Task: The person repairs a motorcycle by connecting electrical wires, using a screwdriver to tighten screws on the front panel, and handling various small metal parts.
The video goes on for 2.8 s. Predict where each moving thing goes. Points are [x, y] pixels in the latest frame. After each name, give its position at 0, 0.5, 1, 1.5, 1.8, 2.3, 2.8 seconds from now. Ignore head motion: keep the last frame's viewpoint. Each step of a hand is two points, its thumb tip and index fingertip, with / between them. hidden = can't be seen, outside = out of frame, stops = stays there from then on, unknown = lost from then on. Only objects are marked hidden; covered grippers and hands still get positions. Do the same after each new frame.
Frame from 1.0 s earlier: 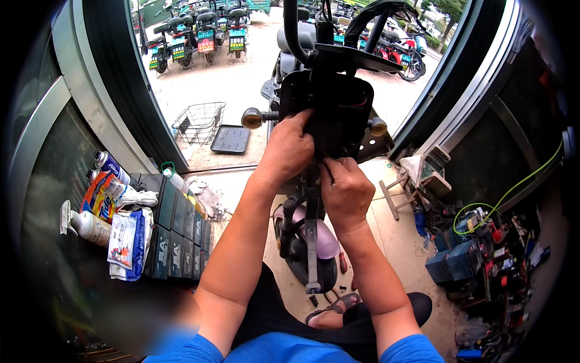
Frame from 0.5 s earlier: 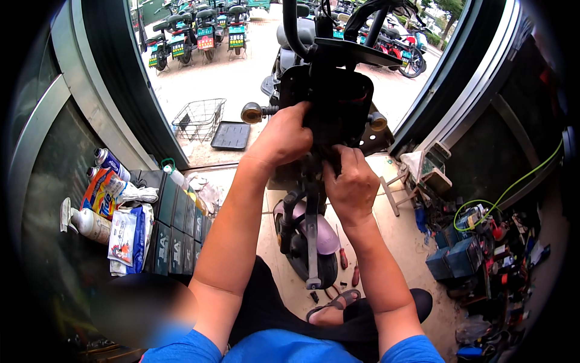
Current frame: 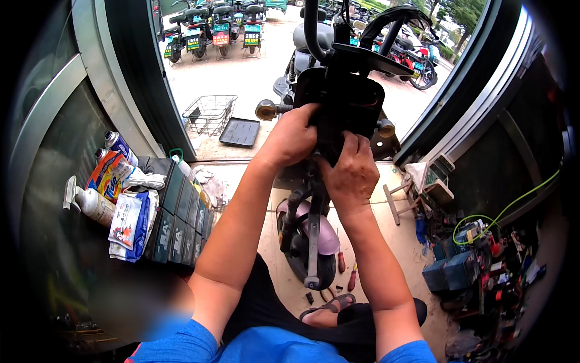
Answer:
black electrical wire bundle: [329, 141] [332, 154] [332, 140] stops
left hand: [307, 121]/[320, 99] [315, 162]/[325, 147] [333, 162]/[338, 148] [345, 169]/[339, 148] [346, 171]/[338, 152] [349, 168]/[334, 154] [345, 166]/[327, 149]
right hand: [326, 159]/[346, 137] [334, 158]/[341, 148] [339, 117]/[339, 108] [341, 119]/[338, 107] [345, 133]/[338, 110] [340, 136]/[336, 111] [340, 133]/[332, 110]

